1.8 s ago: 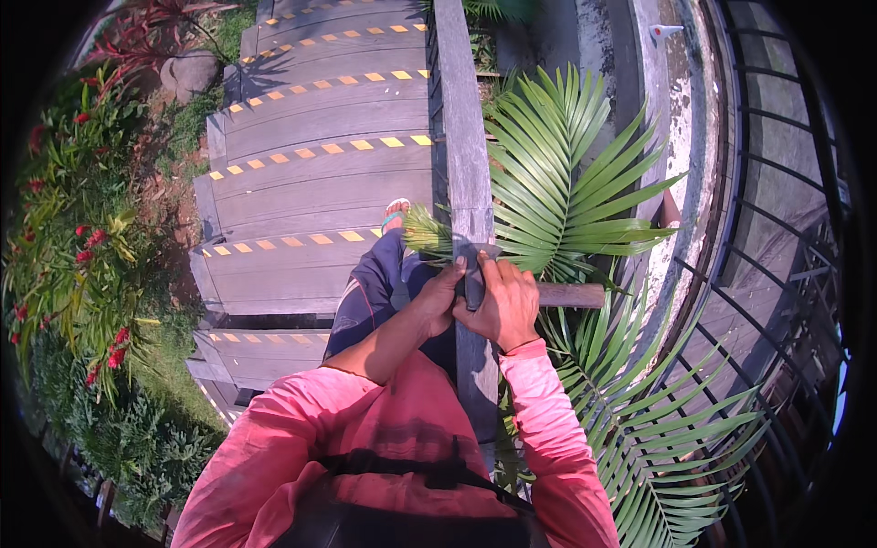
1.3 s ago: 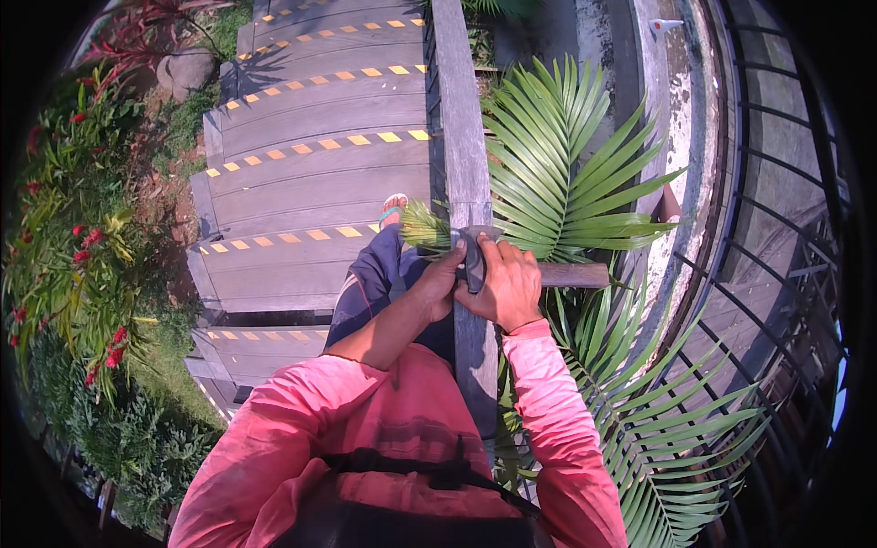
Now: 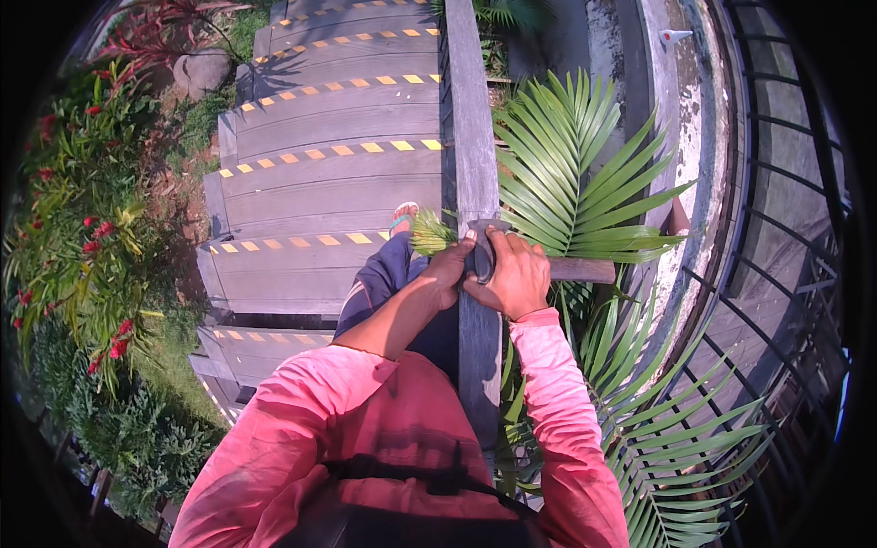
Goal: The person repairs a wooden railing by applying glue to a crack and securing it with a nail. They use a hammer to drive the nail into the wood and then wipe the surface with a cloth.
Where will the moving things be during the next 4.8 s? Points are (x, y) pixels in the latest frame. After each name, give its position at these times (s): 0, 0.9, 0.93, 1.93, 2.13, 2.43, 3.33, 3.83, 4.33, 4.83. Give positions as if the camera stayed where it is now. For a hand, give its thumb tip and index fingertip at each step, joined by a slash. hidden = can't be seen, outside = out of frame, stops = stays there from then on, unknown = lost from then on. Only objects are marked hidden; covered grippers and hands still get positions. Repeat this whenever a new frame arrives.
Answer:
hammer with wooden handle: (552, 269) (554, 264) (557, 269) (571, 301) (558, 332) (541, 344) (552, 306) (551, 300) (555, 295) (555, 271)
left hand: (472, 235)/(484, 244) (476, 228)/(488, 240) (476, 229)/(489, 241) (514, 284)/(505, 228) (509, 330)/(502, 267) (510, 291)/(501, 236) (471, 265)/(486, 273) (470, 265)/(486, 275) (473, 259)/(488, 267) (477, 238)/(488, 251)
right hand: (477, 279)/(493, 232) (475, 272)/(494, 228) (477, 273)/(495, 228) (561, 300)/(575, 270) (540, 341)/(568, 305) (515, 350)/(547, 311) (470, 312)/(494, 269) (472, 313)/(490, 267) (471, 307)/(491, 260) (474, 282)/(495, 239)

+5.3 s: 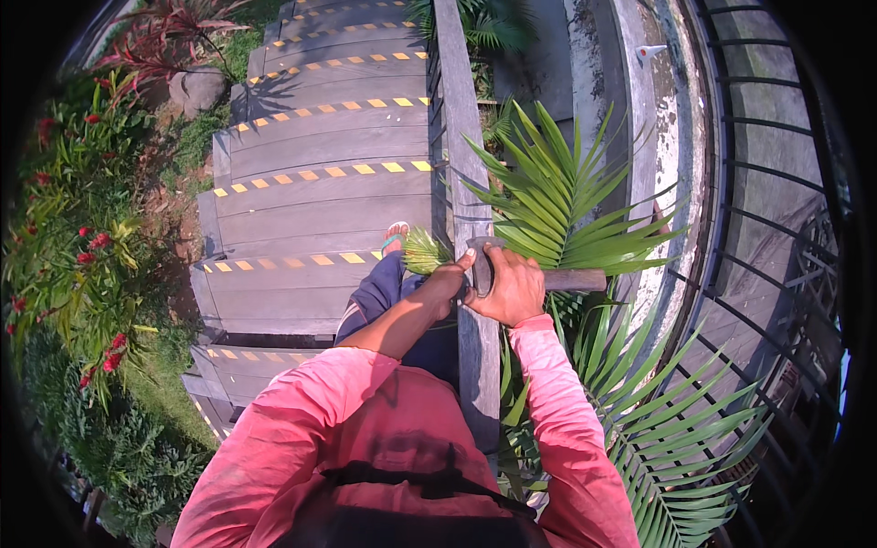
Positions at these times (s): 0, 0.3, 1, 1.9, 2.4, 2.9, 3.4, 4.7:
hammer with wooden handle: (547, 279) (548, 273) (588, 325) (564, 379) (535, 321) (546, 327) (643, 298) hidden
white and brown cloth-like sheet: (658, 224) (658, 224) (658, 224) (658, 224) (658, 224) (658, 224) (658, 224) (496, 273)
left hand: (469, 244)/(478, 257) (471, 240)/(474, 250) (485, 303)/(485, 255) (466, 268)/(454, 232) (474, 265)/(473, 265) (456, 239)/(433, 217) (500, 268)/(474, 257) (340, 159)/(346, 149)
right hand: (470, 288)/(489, 246) (474, 283)/(490, 242) (592, 334)/(589, 279) (473, 351)/(521, 312) (456, 304)/(496, 262) (463, 292)/(510, 254) (622, 291)/(637, 300) (491, 309)/(502, 274)

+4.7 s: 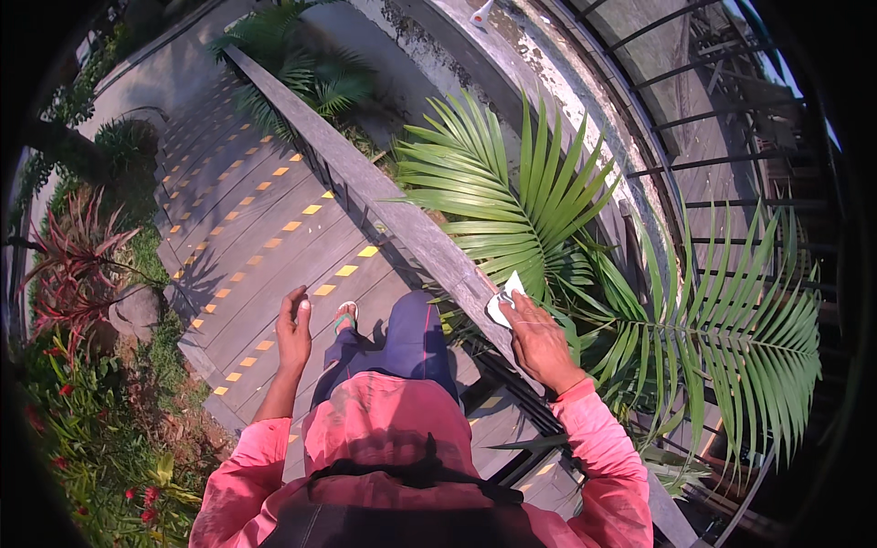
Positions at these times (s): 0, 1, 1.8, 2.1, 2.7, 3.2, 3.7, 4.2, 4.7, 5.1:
white and brown cloth-like sheet: (506, 303) (491, 302) (501, 311) (498, 304) (456, 259) (484, 291) (434, 276) (489, 305) (468, 286) (467, 286)
left hand: (301, 306)/(298, 293) (381, 188)/(336, 200) (386, 190)/(339, 200) (382, 188)/(338, 201) (151, 411)/(233, 218) (151, 368)/(210, 159) (509, 235)/(514, 240) (521, 312)/(500, 294) (489, 264)/(471, 264) (503, 278)/(487, 274)
right hand: (522, 330)/(508, 297) (483, 341)/(484, 300) (493, 339)/(491, 297) (494, 337)/(491, 294) (449, 298)/(453, 260) (467, 323)/(472, 287) (443, 291)/(441, 275) (475, 341)/(486, 323) (576, 381)/(600, 371) (559, 372)/(592, 354)

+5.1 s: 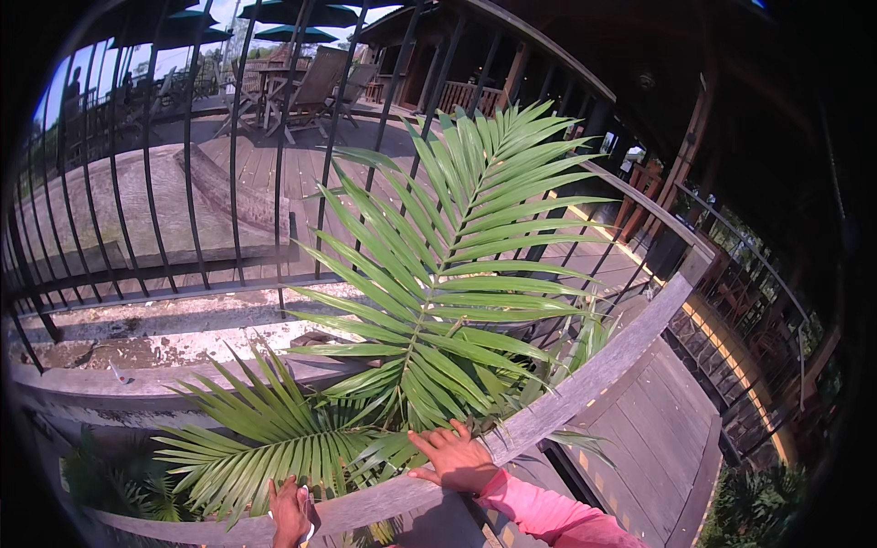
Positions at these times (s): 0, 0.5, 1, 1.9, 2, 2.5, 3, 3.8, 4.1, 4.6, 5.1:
white and brown cloth-like sheet: (307, 521) (342, 498) (329, 478) (300, 511) (330, 493) (298, 492) (296, 497) outside outside outside (346, 515)
left hand: (316, 486)/(317, 491) (337, 477)/(338, 479) (327, 481)/(326, 480) (299, 478)/(300, 478) (324, 475)/(325, 474) (297, 476)/(295, 476) (312, 466)/(309, 472) outside/(198, 544) outside outside (341, 514)/(342, 514)
right hand: (413, 475)/(413, 433) (406, 481)/(408, 440) (413, 485)/(409, 446) (411, 484)/(403, 448) (412, 485)/(400, 449) (400, 483)/(396, 442) (408, 480)/(400, 439) (329, 537)/(306, 490) (282, 542)/(267, 499) (314, 532)/(294, 487) (331, 505)/(304, 472)

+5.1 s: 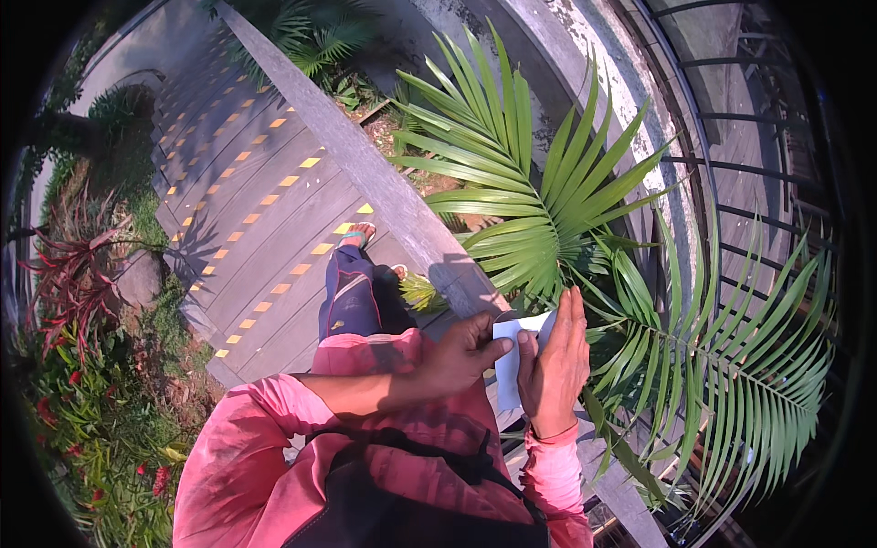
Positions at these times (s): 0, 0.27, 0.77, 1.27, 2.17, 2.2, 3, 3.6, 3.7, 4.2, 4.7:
white and brown cloth-like sheet: (515, 353) (512, 334) (504, 325) (513, 326) (493, 311) (501, 324) (526, 355) (491, 312) (513, 334) (519, 333) (526, 352)
left hand: (506, 338)/(504, 335) (465, 329)/(468, 326) (389, 175)/(368, 191) (399, 161)/(377, 179) (389, 164)/(373, 179) (386, 165)/(370, 180) (384, 166)/(366, 181) (387, 166)/(372, 178) (387, 167)/(372, 179) (371, 176)/(365, 186) (380, 169)/(362, 182)
right hand: (524, 334)/(562, 293) (506, 303)/(528, 279) (488, 286)/(507, 283) (495, 285)/(510, 278) (485, 285)/(499, 266) (493, 295)/(506, 274) (506, 312)/(518, 293) (478, 287)/(488, 267) (487, 295)/(496, 271) (513, 327)/(504, 285) (497, 307)/(501, 289)

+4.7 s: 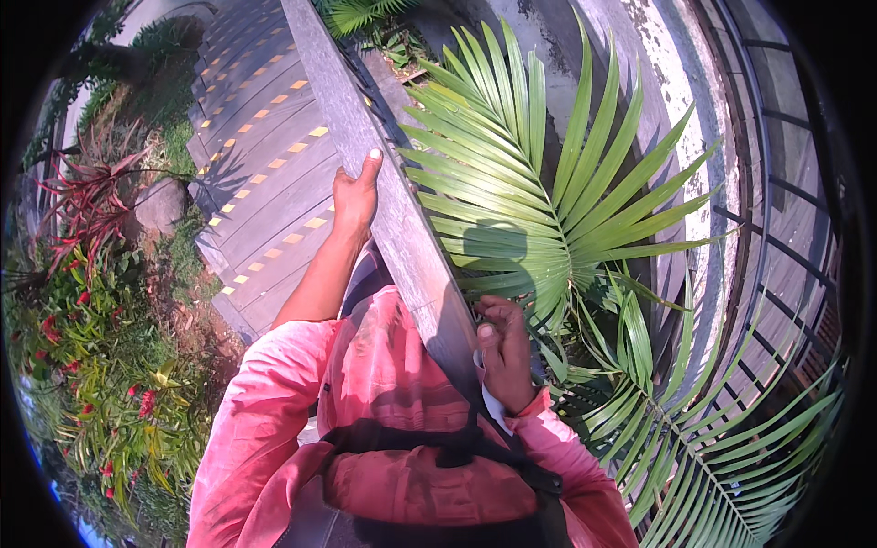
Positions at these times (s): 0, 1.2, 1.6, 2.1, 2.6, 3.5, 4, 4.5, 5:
white and brown cloth-like sheet: (491, 388) hidden hidden hidden hidden (483, 311) (451, 268) (466, 331) (472, 332)
left hand: (377, 150)/(364, 159) (418, 274)/(416, 213) unknown
right hand: (472, 332)/(484, 310) (464, 360)/(481, 307) (459, 345)/(471, 285) (437, 289)/(443, 235) (452, 324)/(462, 261) (463, 346)/(481, 286) (442, 339)/(458, 295) (487, 354)/(469, 310) (489, 352)/(474, 304)

